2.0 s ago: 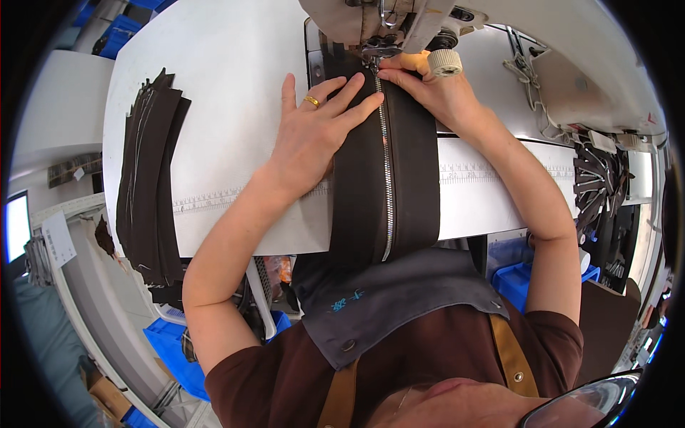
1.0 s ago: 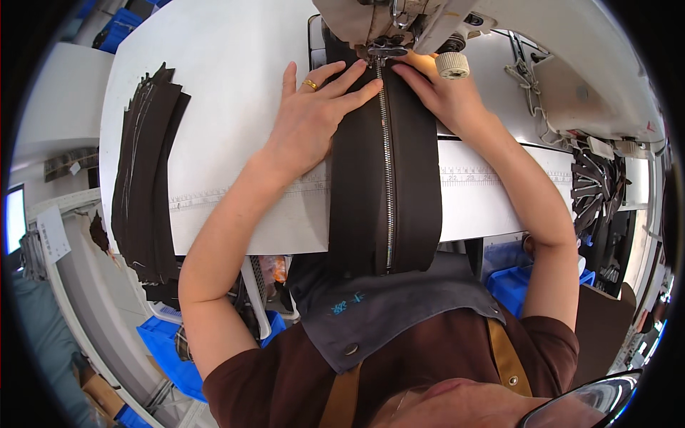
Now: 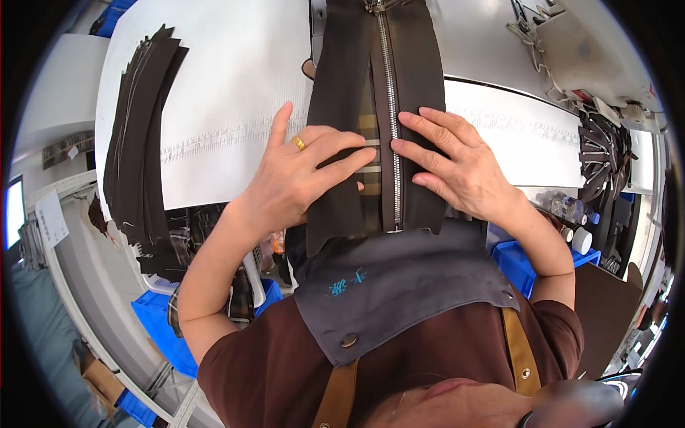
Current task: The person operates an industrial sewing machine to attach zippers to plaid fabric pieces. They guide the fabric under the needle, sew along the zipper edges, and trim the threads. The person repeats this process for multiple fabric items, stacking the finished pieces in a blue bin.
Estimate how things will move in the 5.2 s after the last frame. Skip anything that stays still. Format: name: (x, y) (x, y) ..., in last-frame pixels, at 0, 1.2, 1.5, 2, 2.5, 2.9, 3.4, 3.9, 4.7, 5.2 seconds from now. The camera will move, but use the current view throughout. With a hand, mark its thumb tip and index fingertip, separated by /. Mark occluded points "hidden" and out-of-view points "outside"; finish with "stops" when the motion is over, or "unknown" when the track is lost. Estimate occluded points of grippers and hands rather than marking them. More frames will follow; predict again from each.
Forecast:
plaid panel with zipper and dark lining: (380, 112) (388, 105) (387, 105) (387, 103) (388, 89) (387, 81) (387, 84) (386, 70) (382, 75) (373, 73)
left hand: (338, 175)/(362, 155) (339, 154)/(371, 135) (354, 59)/(365, 37) (357, 60)/(367, 36) (373, 80)/(373, 37) (371, 71)/(372, 37) (369, 61)/(373, 36) (358, 47)/(364, 30) (355, 26)/(360, 19) (364, 19)/(363, 16)
right hand: (417, 178)/(399, 143) (409, 185)/(389, 155) (409, 191)/(388, 162) (409, 182)/(389, 152) (412, 172)/(385, 144) (413, 139)/(388, 115) (410, 82)/(386, 65) (427, 31)/(417, 19) (380, 36)/(389, 31) (395, 84)/(392, 48)

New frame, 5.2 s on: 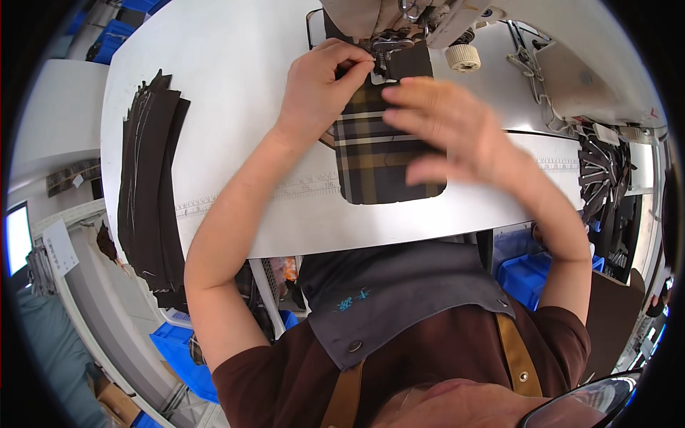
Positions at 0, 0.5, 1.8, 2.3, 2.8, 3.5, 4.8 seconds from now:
plaid panel with zipper and dark lining: (380, 123) (373, 111) (387, 122) (384, 111) (384, 107) (381, 106) (299, 172)
metal thread snips: (519, 43) (519, 43) (519, 43) (519, 43) (519, 43) hidden (399, 157)
left hand: (368, 65)/(366, 61) (365, 66)/(365, 64) (352, 82)/(368, 76) (347, 70)/(365, 67) (346, 67)/(365, 62) (335, 63)/(347, 52) (333, 249)/(338, 243)
right hand: (403, 139)/(399, 103) (401, 145)/(388, 130) (422, 93)/(386, 73) (415, 89)/(387, 67) (415, 83)/(385, 61) (504, 35)/(506, 30) (411, 145)/(412, 132)

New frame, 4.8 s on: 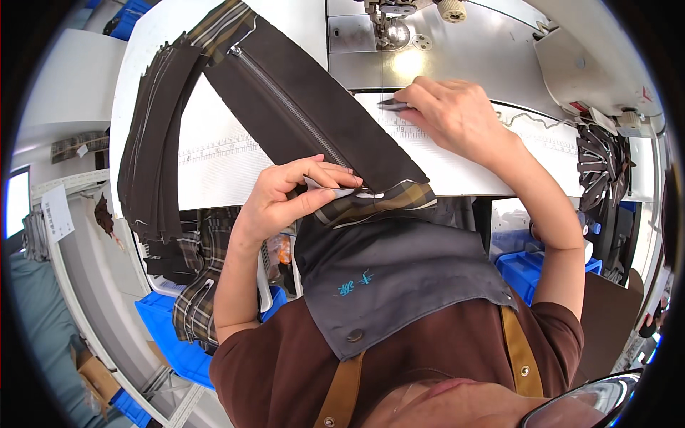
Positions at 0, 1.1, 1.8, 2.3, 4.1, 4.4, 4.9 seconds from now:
plaid panel with zipper and dark lining: (305, 118) (205, 188) (196, 238) (189, 342) hidden hidden hidden
plaid panel with slit opening: hidden hidden hidden hidden (305, 98) (355, 117) (343, 104)
metal thread snips: (398, 105) (453, 92) (481, 40) (489, 39) (495, 52) stops
left hand: (330, 195)/(336, 191) (123, 139)/(113, 116) (119, 219)/(105, 188) (130, 340)/(115, 299) unknown
right hand: (412, 111)/(413, 97) (345, 243)/(318, 238) (505, 45)/(497, 30) (509, 45)/(502, 30) (358, 76)/(353, 74) (408, 127)/(394, 94) (391, 67)/(374, 52)

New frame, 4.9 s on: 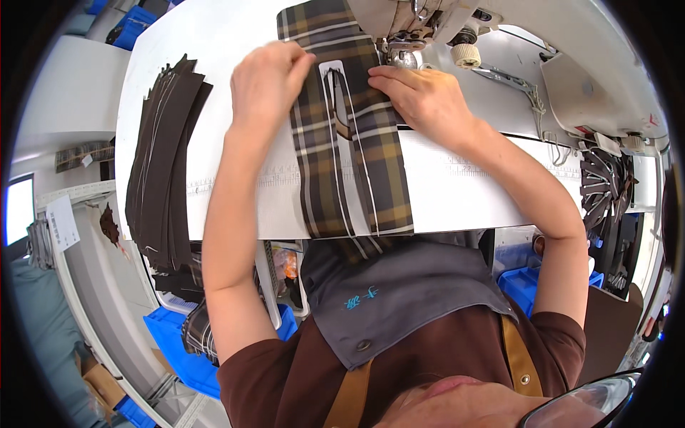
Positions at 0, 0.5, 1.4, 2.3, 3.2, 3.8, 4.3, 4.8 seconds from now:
plaid panel with slit opening: (348, 134) (394, 140) (401, 140) (394, 132) (396, 141) (396, 141) (399, 151) (401, 153)
brown zipper with metal teeth: hidden hidden hidden hidden (489, 185) (421, 152) (406, 150) (408, 150)
left hand: (308, 59)/(303, 54) (374, 106)/(376, 81) (388, 110)/(389, 79) (376, 223)/(419, 198) (421, 282)/(427, 267) (388, 202)/(401, 193) (373, 99)/(379, 85) (370, 100)/(381, 86)
right hand: (396, 97)/(378, 82) (418, 67)/(426, 62) (464, 59)/(460, 50) (615, 179)/(618, 172) (507, 164)/(506, 144) (430, 101)/(408, 76) (416, 101)/(409, 87) (420, 105)/(402, 86)

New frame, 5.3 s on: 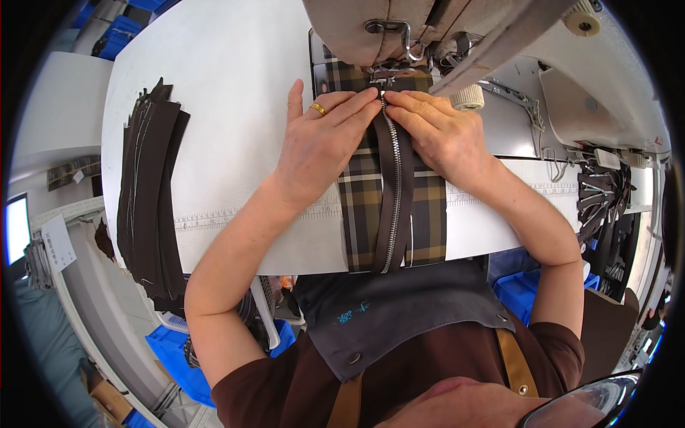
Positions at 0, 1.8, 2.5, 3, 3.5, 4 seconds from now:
plaid panel with slit opening: (392, 174) (390, 169) (411, 190) (414, 189) (416, 193) (414, 180)
dark brown fabric strip: hidden (309, 238) (345, 203) (345, 195) (346, 192) (355, 190)
left hand: (358, 124)/(373, 106) (310, 277)/(326, 245) (340, 137)/(369, 106) (350, 131)/(374, 106) (349, 132)/(372, 107) (368, 151)/(384, 109)
right hand: (407, 124)/(395, 106) (398, 122)/(391, 99) (394, 129)/(392, 104) (394, 131)/(390, 107) (393, 132)/(390, 105) (393, 138)/(397, 89)

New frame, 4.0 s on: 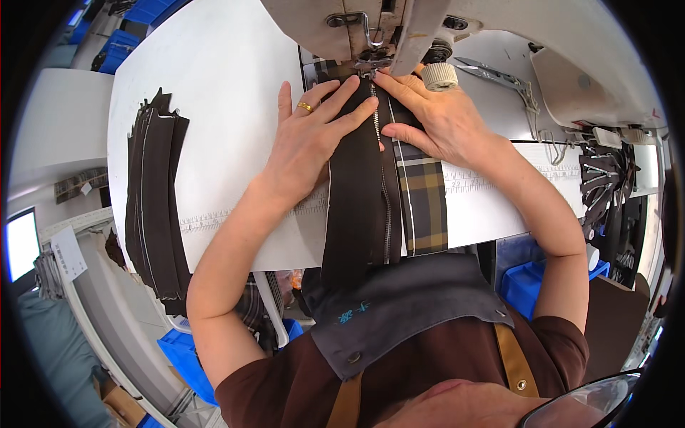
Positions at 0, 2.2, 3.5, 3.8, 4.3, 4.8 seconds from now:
left hand: (362, 144)/(374, 102) (357, 132)/(369, 91) (351, 134)/(373, 100) (349, 133)/(374, 100) (343, 129)/(372, 101) (339, 121)/(374, 99)

